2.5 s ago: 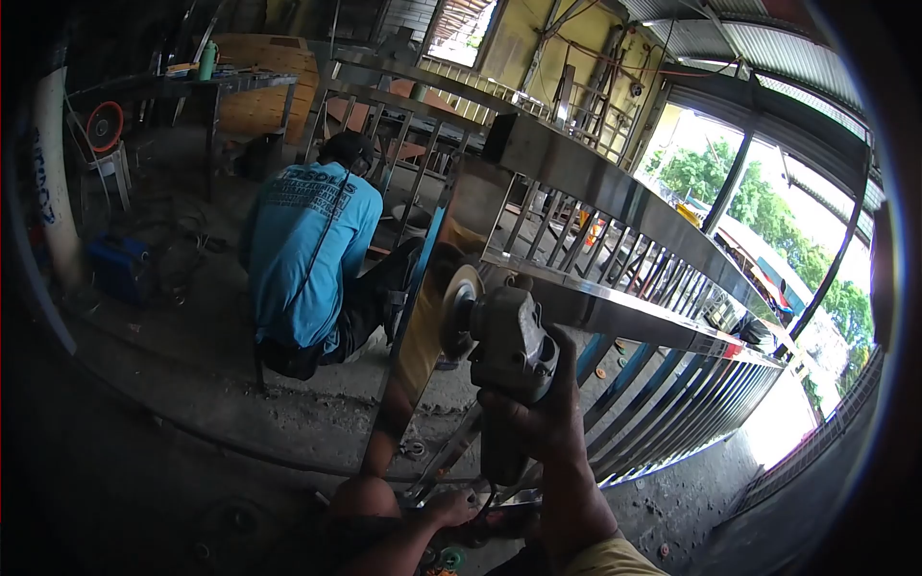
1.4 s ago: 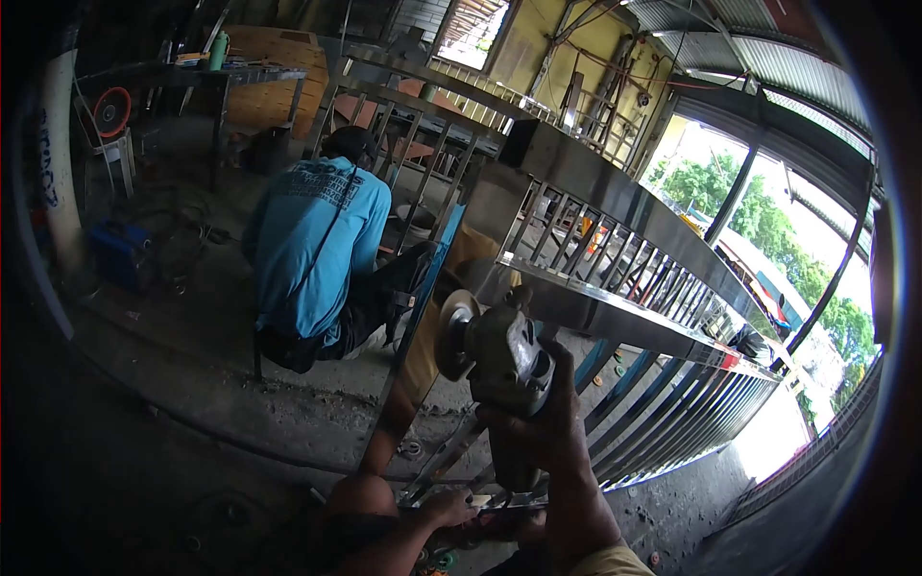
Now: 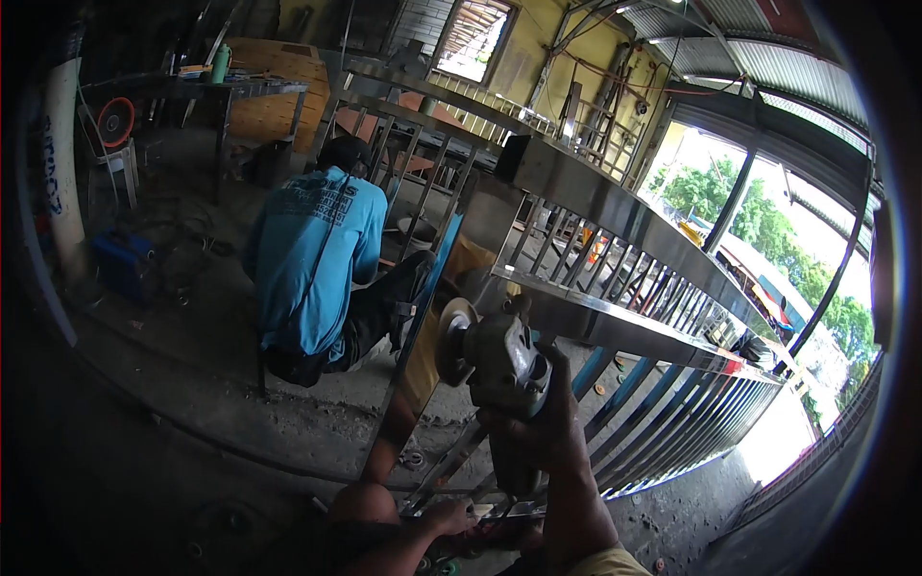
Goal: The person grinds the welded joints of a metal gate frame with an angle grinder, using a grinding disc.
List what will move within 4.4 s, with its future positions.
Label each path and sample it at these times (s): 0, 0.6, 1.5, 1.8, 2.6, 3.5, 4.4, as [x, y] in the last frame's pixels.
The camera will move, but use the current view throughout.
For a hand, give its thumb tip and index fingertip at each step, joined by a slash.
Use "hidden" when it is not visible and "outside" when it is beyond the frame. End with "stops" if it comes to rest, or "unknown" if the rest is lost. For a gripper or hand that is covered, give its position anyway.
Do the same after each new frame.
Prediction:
green and grey angle grinder with flap disc: [507, 384] [533, 366] [527, 368] [502, 424] [506, 385] [521, 367] [528, 367]
right hand: [483, 412]/[540, 344] [503, 395]/[561, 328] [500, 400]/[554, 332] [474, 449]/[528, 380] [480, 417]/[536, 350] [491, 395]/[547, 328] [498, 396]/[557, 328]

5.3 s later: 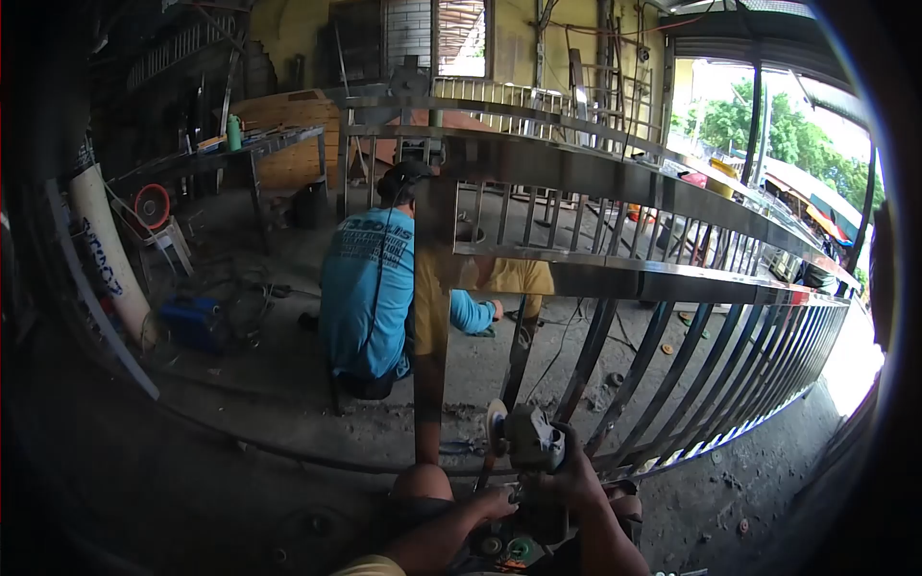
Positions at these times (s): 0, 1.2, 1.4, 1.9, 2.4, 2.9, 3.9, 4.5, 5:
green and grey angle grinder with flap disc: [533, 458] [586, 494] [579, 494] [546, 511] [601, 507] [627, 508] [633, 498] [629, 505] [626, 502]
left hand: [514, 508]/[514, 494] [575, 536]/[551, 505] [568, 539]/[542, 509] [540, 562]/[536, 547] [574, 365]/[573, 305] [702, 226]/[700, 182] [705, 231]/[731, 197] [525, 187]/[517, 130] [638, 218]/[642, 157]
right hand: [522, 477]/[551, 424] [605, 495]/[570, 478] [593, 493]/[562, 485] [556, 515]/[527, 508] [622, 499]/[596, 489] [646, 505]/[621, 491] [658, 491]/[634, 482] [650, 496]/[628, 487] [643, 493]/[625, 486]

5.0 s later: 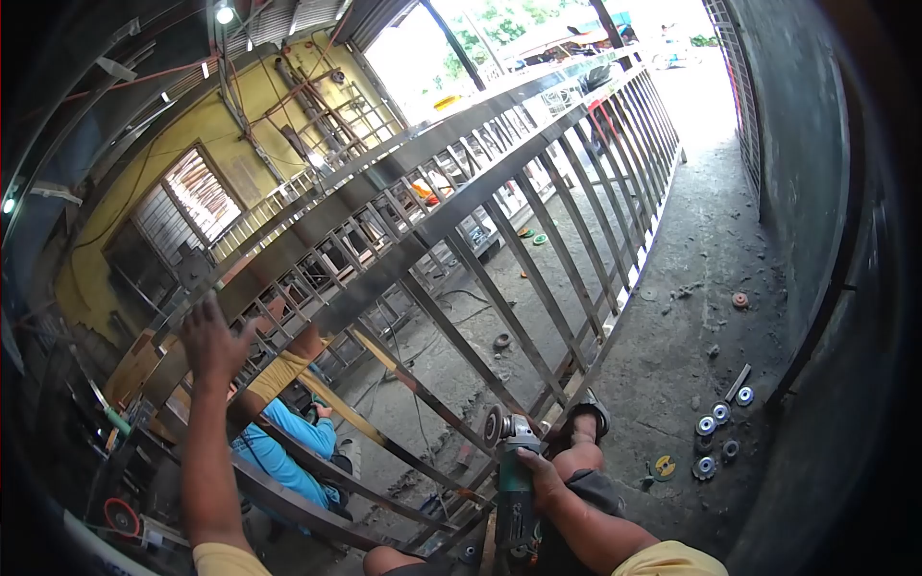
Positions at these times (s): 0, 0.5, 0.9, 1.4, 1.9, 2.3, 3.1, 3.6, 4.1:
green and grey angle grinder with flap disc: [516, 468] [514, 472] [496, 485] [476, 494] [462, 536] outside outside outside outside
left hand: [245, 322]/[207, 291] [434, 427]/[416, 398] [497, 516]/[512, 517] [486, 538]/[448, 521] [451, 522]/[457, 509] [375, 574]/[424, 559] outside outside/[442, 567] outside
right hand: [519, 452]/[505, 455] [519, 451]/[506, 450] [500, 462]/[485, 469] [460, 505]/[452, 515] [448, 545]/[453, 557] outside [529, 521]/[533, 523] [526, 526]/[529, 525] [450, 539]/[447, 523]

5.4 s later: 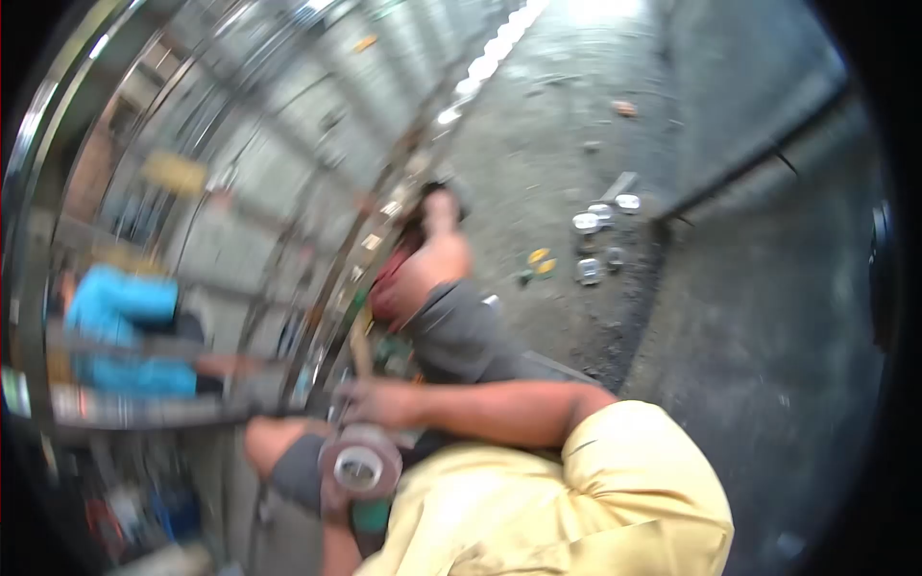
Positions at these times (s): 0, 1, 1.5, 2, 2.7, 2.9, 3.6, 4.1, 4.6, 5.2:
green and grey angle grinder with flap disc: [366, 492] [353, 516] [352, 506] [349, 511] [285, 541] [288, 544] [293, 547] [286, 544] [302, 536] [334, 509]
small thin metal pin: hidden hidden hidden hidden [295, 505] [285, 507] [282, 513] [281, 522] hidden hidden
left hand: [354, 468]/[328, 411] [325, 526]/[330, 458] [318, 516]/[337, 462] [314, 524]/[327, 464] [275, 539]/[290, 481] [280, 545]/[295, 487] [282, 543]/[300, 487] [281, 545]/[299, 489] [297, 528]/[316, 475] [321, 498]/[339, 456]
right hand: [345, 423]/[339, 410] [323, 454]/[323, 456] [368, 486]/[345, 466] [357, 469]/[335, 462] [316, 504]/[302, 498] [312, 513]/[291, 506] [304, 515]/[295, 509] [307, 526]/[291, 520] [304, 514]/[292, 505] [328, 479]/[312, 464]

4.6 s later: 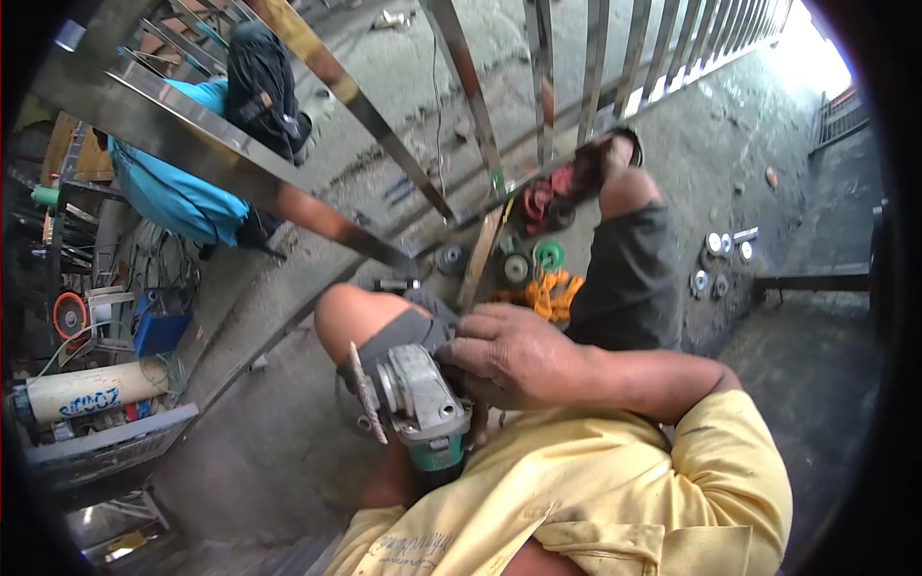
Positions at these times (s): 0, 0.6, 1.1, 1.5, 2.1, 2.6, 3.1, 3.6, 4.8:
green and grey angle grinder with flap disc: [424, 413] [461, 387] [477, 389] [466, 364] [473, 374] [480, 385] stops
left hand: [443, 399]/[479, 333] [473, 365]/[491, 323] [485, 364]/[500, 325] [480, 363]/[495, 324] [466, 379]/[487, 330] [472, 374]/[493, 316] stops
right hand: [464, 379]/[460, 361] [510, 340]/[506, 313] [450, 399]/[437, 329] [516, 350]/[480, 242] [533, 402]/[473, 378] [514, 374]/[490, 345] [513, 370]/[491, 343] [510, 347]/[498, 313] [498, 355]/[494, 318]

